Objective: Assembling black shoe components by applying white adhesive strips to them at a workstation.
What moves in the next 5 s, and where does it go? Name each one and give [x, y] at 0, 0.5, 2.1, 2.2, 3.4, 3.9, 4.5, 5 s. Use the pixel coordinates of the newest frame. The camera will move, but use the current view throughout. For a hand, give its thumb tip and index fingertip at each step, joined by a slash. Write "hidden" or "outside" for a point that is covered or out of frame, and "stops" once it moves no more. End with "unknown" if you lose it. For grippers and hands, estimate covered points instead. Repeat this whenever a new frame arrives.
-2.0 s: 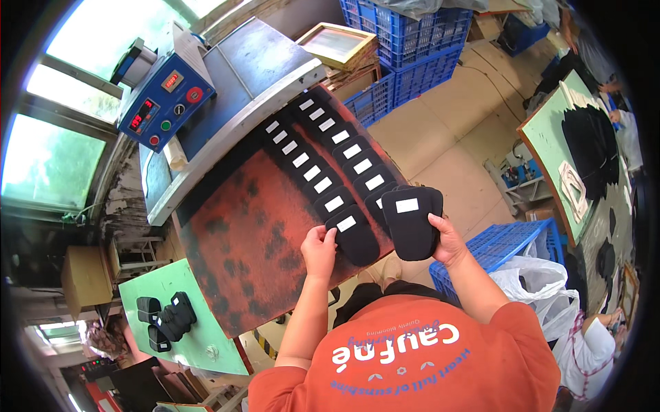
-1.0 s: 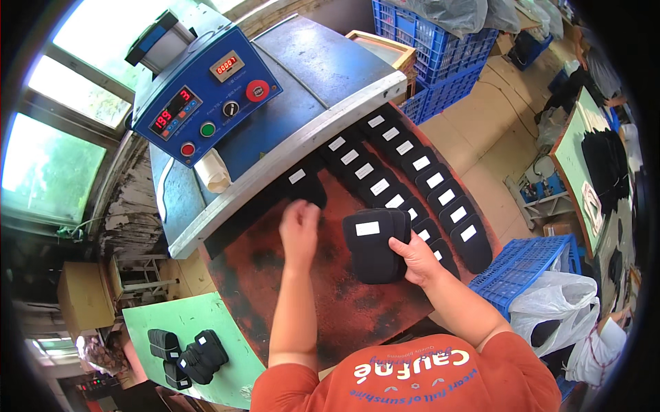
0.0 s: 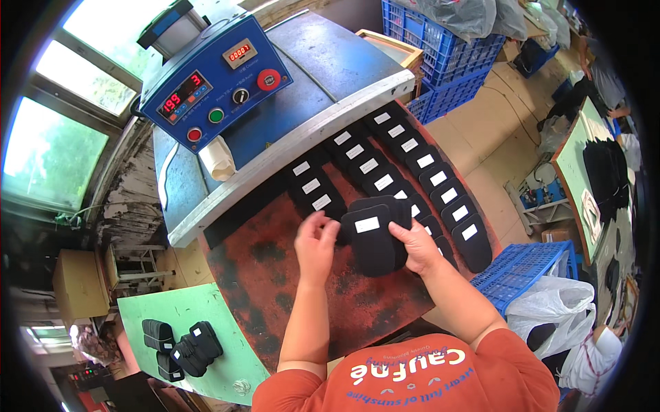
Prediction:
stack of black shoe pieces: [377, 236] [382, 245] [412, 282] hidden hidden hidden hidden hidden
stack of black shoe pieces: [205, 340] [205, 340] [205, 340] [205, 340] [205, 340] [205, 340] [215, 336] [240, 327]
left hand: [326, 223]/[317, 214] [331, 235]/[319, 225] [381, 278]/[368, 264] [384, 289]/[373, 275] [268, 358]/[260, 351] [216, 355]/[212, 355] [226, 337]/[227, 332] [249, 325]/[236, 323]
right hand: [391, 223]/[384, 210] [391, 236]/[388, 223] [418, 267]/[408, 263] [411, 276]/[402, 267] [379, 242]/[358, 224] [322, 265]/[309, 247] [237, 336]/[241, 324] [258, 323]/[252, 309]

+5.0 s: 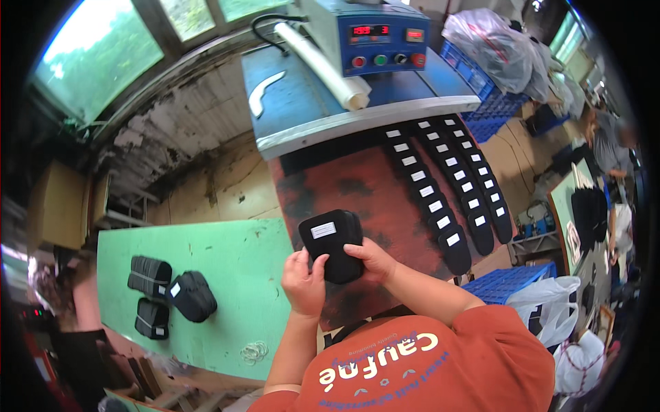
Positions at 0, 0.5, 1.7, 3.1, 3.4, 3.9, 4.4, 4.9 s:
stack of black shoe pieces: [333, 245] [418, 202] [419, 193] [437, 214] [448, 218] [461, 232] hidden hidden
black shoe piece with white label: hidden [367, 185] [363, 143] stops
black shoe piece with white label: hidden hidden [364, 170] [369, 156] stops
left hand: [321, 257]/[308, 251] [353, 193]/[351, 199] [346, 168]/[337, 164] [378, 216]/[371, 206] [382, 232]/[376, 223] [388, 251]/[379, 239] [393, 267]/[386, 256] [184, 292]/[170, 297]
right hand: [344, 249]/[327, 241] [424, 209]/[407, 201] [422, 198]/[412, 189] [444, 210]/[431, 205] [458, 210]/[438, 207] [460, 225]/[449, 221] [431, 265]/[433, 251] [428, 259]/[424, 247]

